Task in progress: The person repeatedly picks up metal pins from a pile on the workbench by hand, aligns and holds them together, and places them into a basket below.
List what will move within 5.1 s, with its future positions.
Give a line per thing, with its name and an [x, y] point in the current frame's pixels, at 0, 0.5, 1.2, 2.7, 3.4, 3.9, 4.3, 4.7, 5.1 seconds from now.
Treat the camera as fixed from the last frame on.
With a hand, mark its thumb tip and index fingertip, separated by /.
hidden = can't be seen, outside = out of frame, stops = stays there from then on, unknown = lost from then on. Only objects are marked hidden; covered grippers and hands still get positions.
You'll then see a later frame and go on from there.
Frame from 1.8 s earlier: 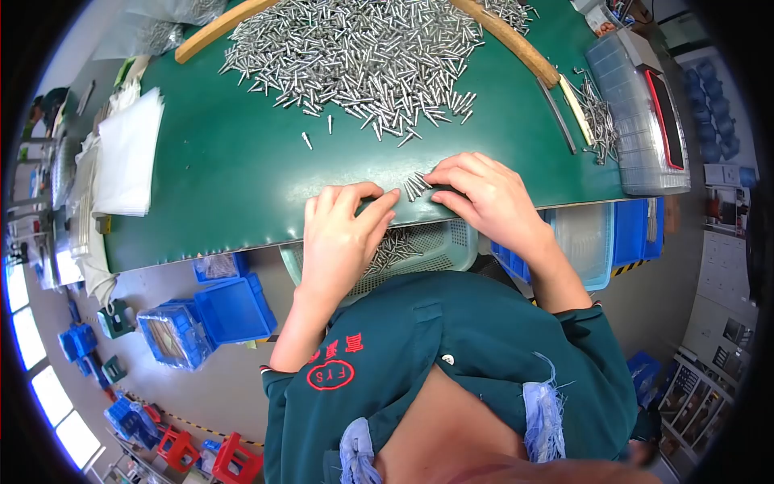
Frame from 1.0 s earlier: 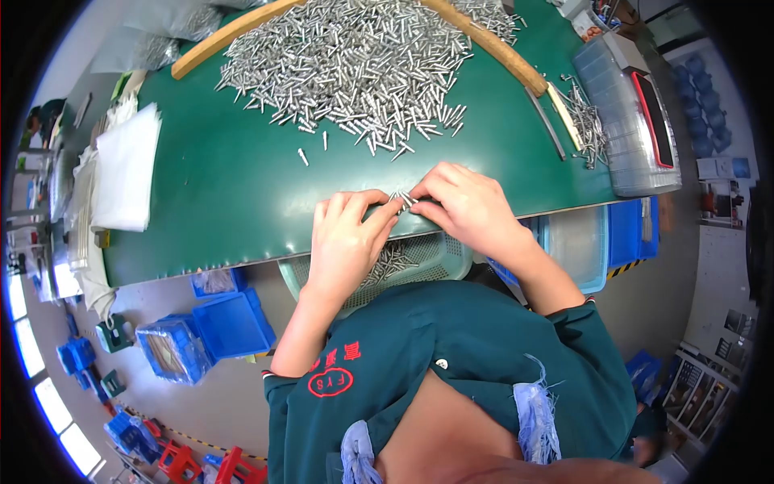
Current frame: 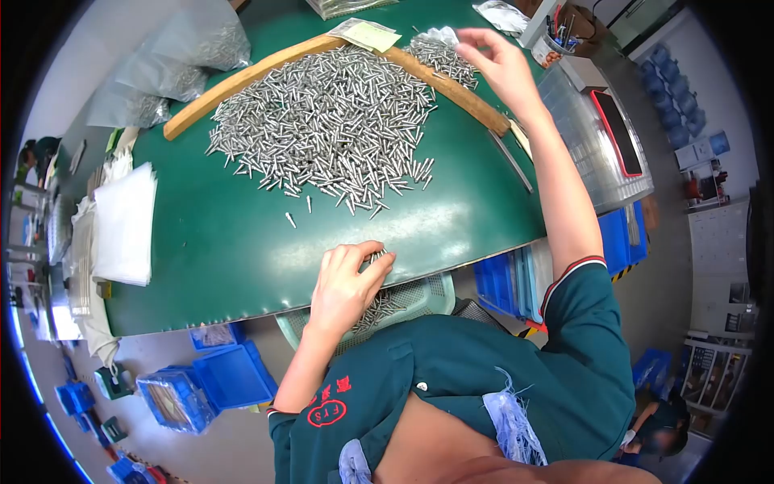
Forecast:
bunch of metal pins: [376, 257] hidden hidden hidden hidden hidden [405, 240] [402, 240] [411, 233]
left hand: [385, 270]/[390, 258] [386, 273]/[385, 262] [381, 270]/[383, 259] [383, 269]/[376, 253] [370, 276]/[368, 263] [359, 291]/[368, 277] [324, 301]/[325, 288] [352, 256]/[350, 242] [384, 219]/[377, 214]
right hand: [458, 47]/[459, 35] [633, 483]/outside [629, 420]/[649, 376] [407, 285]/[403, 262] [372, 282]/[376, 259] [379, 279]/[379, 265] [406, 250]/[407, 237] [405, 248]/[406, 236] [410, 242]/[414, 231]

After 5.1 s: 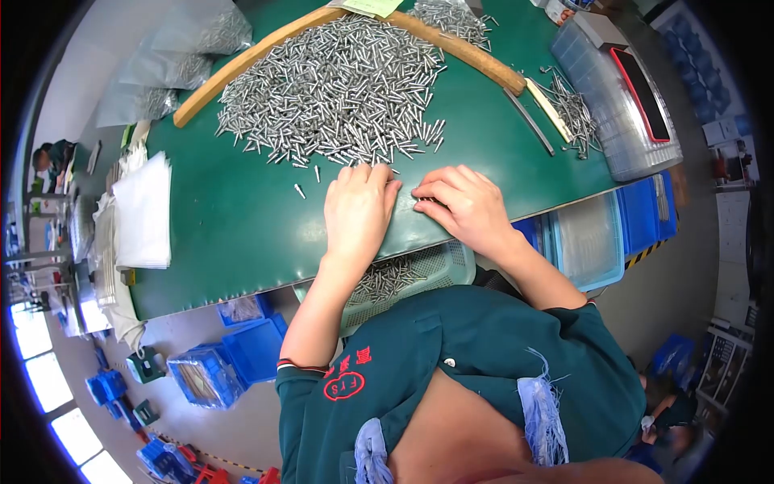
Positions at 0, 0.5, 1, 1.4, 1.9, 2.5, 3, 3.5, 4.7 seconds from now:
bunch of metal pins: [422, 198] [398, 214] [399, 217] [401, 220] [397, 234] [393, 252] [392, 245] [413, 217] hidden
left hand: [394, 185]/[385, 180] [383, 233]/[378, 222] [387, 230]/[383, 221] [387, 268]/[392, 254] [392, 261]/[416, 259] [393, 254]/[412, 253] [392, 249]/[409, 246] [386, 258]/[397, 231] [352, 179]/[347, 167]
right hand: [421, 208]/[424, 197] [412, 231]/[405, 202] [405, 232]/[395, 203] [402, 228]/[398, 212] [408, 272]/[396, 258] [405, 261]/[375, 228] [405, 252]/[377, 223] [405, 202]/[390, 210] [397, 218]/[395, 206]

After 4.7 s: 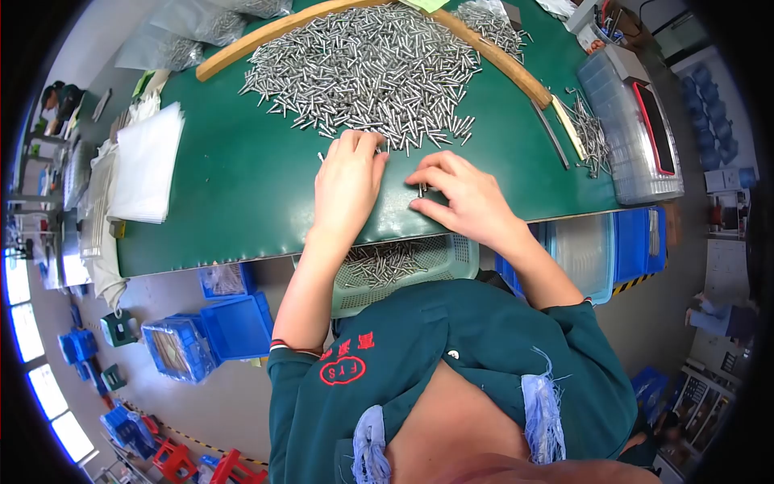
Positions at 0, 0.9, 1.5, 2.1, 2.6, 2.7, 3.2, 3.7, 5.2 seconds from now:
bunch of metal pins: [422, 189] hidden hidden hidden hidden hidden hidden [392, 176] [391, 208]
left hand: [381, 156]/[378, 144] [388, 139]/[382, 137] [220, 310]/[214, 313] [341, 196]/[365, 169] [184, 308]/[176, 310] [181, 291]/[173, 285] [376, 186]/[372, 177] [362, 169]/[357, 158] [377, 223]/[376, 212]
right hand: [420, 200]/[421, 188] [426, 192]/[426, 184] [420, 192]/[417, 184] [410, 190]/[409, 184] [410, 194]/[408, 187] [409, 193]/[405, 186] [409, 192]/[410, 182] [402, 194]/[403, 184] [393, 219]/[392, 198]

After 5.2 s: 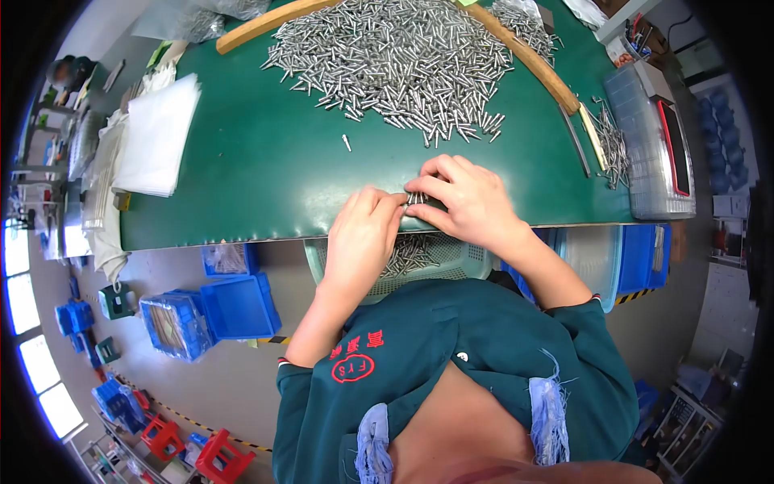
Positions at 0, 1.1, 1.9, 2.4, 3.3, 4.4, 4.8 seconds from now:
bunch of metal pins: [416, 198] [431, 230] [420, 218] [414, 211] [378, 203] hidden hidden
left hand: [400, 212]/[400, 202] [424, 235]/[443, 233] [421, 226]/[432, 223] [413, 218]/[413, 205] [387, 207]/[399, 190] [411, 222]/[415, 213] [409, 216]/[420, 218]
right hand: [417, 210]/[418, 188] [442, 241]/[420, 208] [435, 223]/[420, 198] [428, 219]/[417, 202] [424, 236]/[419, 228] [422, 208]/[414, 209] [424, 209]/[413, 205]

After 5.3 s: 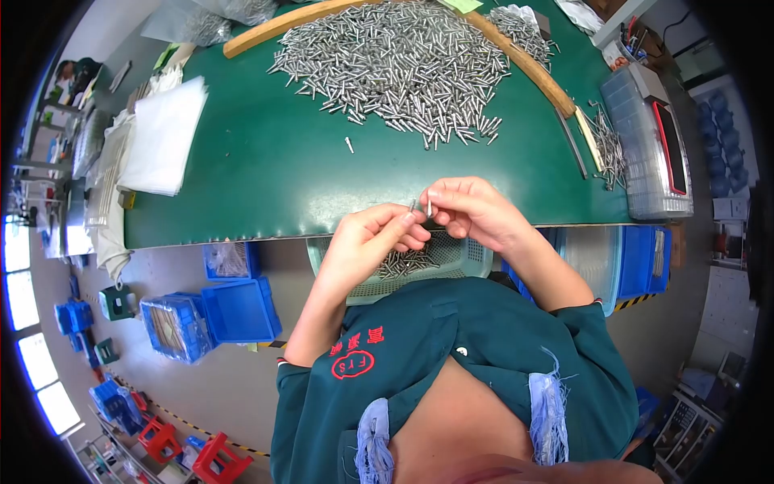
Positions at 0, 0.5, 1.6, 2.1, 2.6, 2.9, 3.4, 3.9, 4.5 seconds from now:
left hand: [407, 214]/[419, 218] [407, 215]/[414, 212] [391, 206]/[398, 192] [387, 205]/[396, 191] [424, 161]/[402, 94] [413, 173]/[389, 113] [374, 189]/[342, 139] [419, 185]/[415, 169] [412, 180]/[413, 173]
right hand: [428, 192]/[417, 205] [420, 209]/[413, 200] [508, 45]/[516, 47] [545, 8]/[549, 1] [455, 155]/[455, 91] [419, 175]/[405, 121] [469, 148]/[464, 112] [438, 184]/[434, 168] [432, 205]/[434, 194]

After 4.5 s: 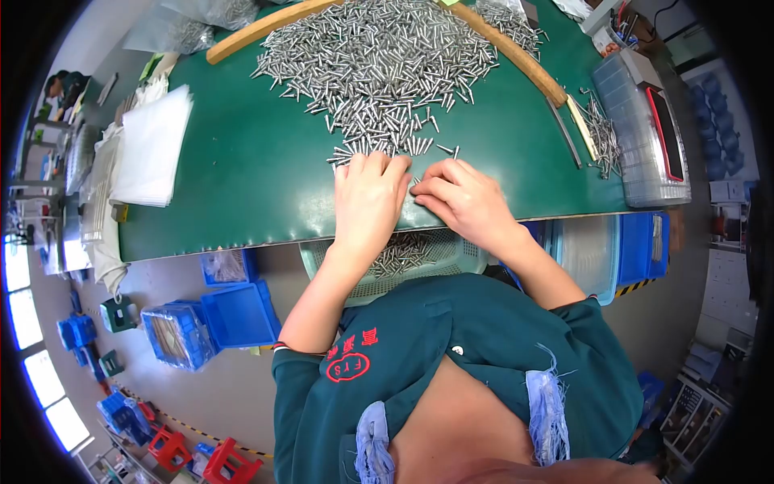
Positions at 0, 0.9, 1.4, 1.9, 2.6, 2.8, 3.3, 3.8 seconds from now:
bunch of metal pins: [415, 183] [421, 195] [425, 197] [422, 234] [418, 227] [416, 223] [438, 212] hidden
left hand: [402, 178]/[402, 171] [410, 208]/[409, 191] [409, 241]/[418, 231] [420, 235]/[438, 238] [416, 231]/[431, 231] [418, 231]/[430, 229] [383, 214]/[394, 197] [413, 166]/[401, 158]
right hand: [423, 203]/[424, 192] [432, 209]/[412, 164] [424, 206]/[423, 189] [433, 244]/[421, 228] [429, 234]/[416, 220] [426, 231]/[417, 215] [438, 192]/[420, 199] [460, 169]/[447, 158]

